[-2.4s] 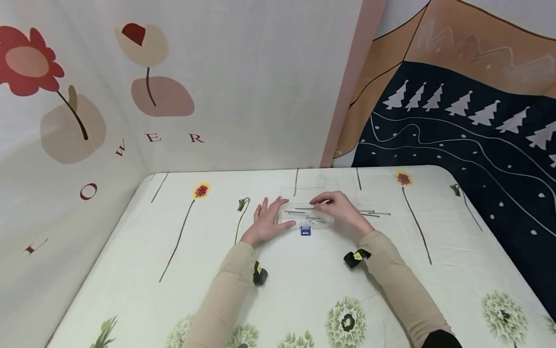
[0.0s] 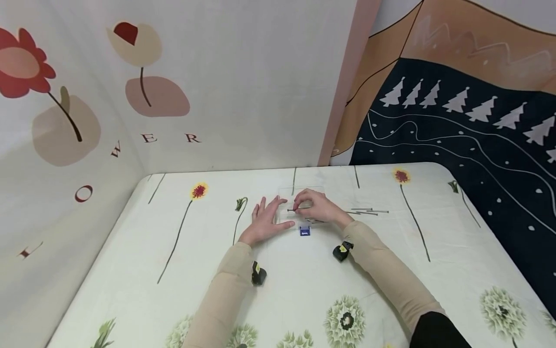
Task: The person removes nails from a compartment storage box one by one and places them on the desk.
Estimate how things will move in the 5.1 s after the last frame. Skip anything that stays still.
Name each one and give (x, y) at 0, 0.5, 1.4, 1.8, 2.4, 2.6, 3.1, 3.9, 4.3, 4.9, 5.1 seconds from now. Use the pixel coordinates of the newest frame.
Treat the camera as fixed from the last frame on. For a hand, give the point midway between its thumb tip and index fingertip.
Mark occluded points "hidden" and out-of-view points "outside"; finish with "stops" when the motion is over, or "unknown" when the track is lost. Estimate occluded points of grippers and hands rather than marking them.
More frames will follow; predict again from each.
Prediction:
long metal nail: (296, 210) (302, 206) (318, 205) (330, 204) (353, 199) (355, 201) (352, 208) stops
right hand: (288, 212) (293, 207) (311, 206) (322, 205) (345, 200) (348, 201) (347, 205) (343, 201) (328, 206) (310, 206) (304, 204)

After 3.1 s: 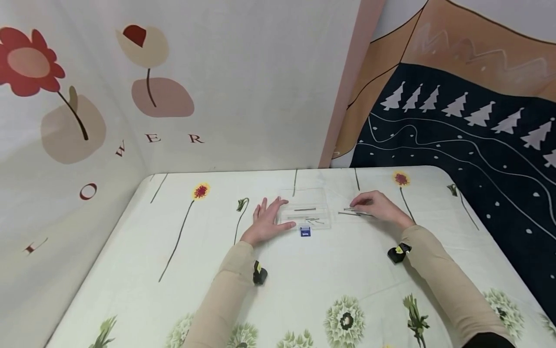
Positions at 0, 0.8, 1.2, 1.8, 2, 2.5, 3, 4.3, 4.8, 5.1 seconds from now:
right hand: (347, 207) (343, 203) (329, 207) (311, 207) (305, 205) (293, 209) (290, 215) (287, 216) (286, 217) (286, 211)

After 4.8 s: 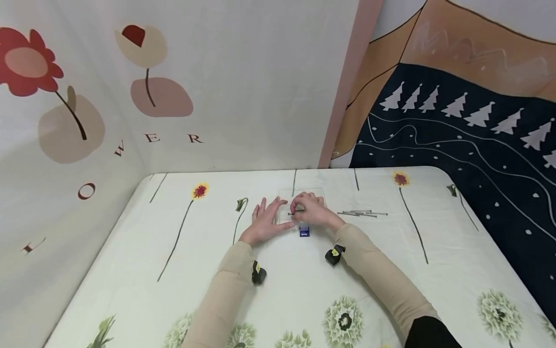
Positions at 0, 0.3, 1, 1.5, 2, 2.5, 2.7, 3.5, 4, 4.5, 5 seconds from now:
long metal nail: (296, 213) (297, 209) (301, 210) (309, 212) (323, 206) (341, 203) (344, 202) (351, 209) (352, 210) hidden hidden
right hand: (285, 217) (285, 211) (290, 211) (299, 212) (314, 208) (331, 204) (335, 204) (343, 206) (341, 201) (327, 203) (318, 203)

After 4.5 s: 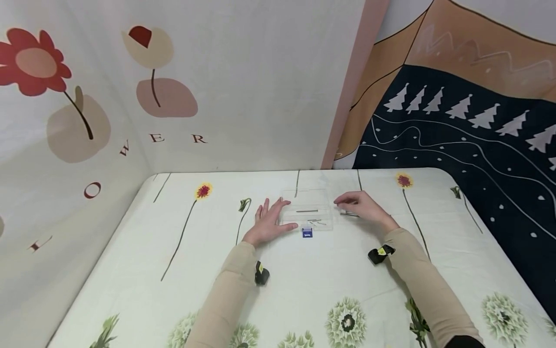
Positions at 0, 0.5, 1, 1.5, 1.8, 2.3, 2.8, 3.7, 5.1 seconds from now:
long metal nail: (308, 211) (308, 211) (308, 211) (308, 215) (310, 217) (312, 217) (314, 217) (317, 216) (328, 213)
right hand: (330, 204) (321, 204) (312, 211) (309, 218) (312, 217) (313, 219) (312, 220) (313, 218) (327, 210)

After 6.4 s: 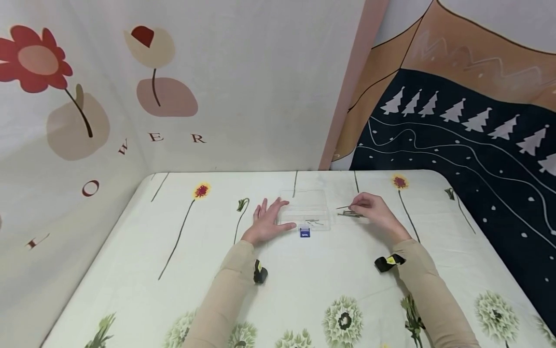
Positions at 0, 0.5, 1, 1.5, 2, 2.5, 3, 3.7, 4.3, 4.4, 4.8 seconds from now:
long metal nail: (346, 207) (354, 206) (361, 207) (363, 208) (363, 210) (363, 210) hidden hidden hidden hidden hidden
right hand: (344, 206) (354, 205) (361, 206) (364, 207) (365, 207) (358, 206) (342, 209) (328, 215) (318, 225) stops

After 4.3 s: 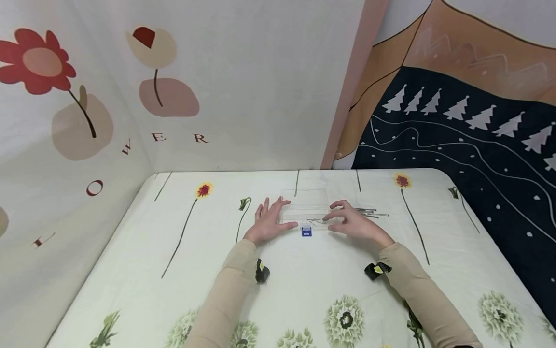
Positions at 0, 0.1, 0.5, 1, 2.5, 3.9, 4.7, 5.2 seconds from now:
short metal nail: (321, 223) (321, 223) (322, 224) (324, 225) (327, 224) (340, 219) (352, 221) (356, 225)
right hand: (319, 224) (319, 225) (318, 227) (318, 229) (321, 226) (336, 220) (347, 220) (348, 222)

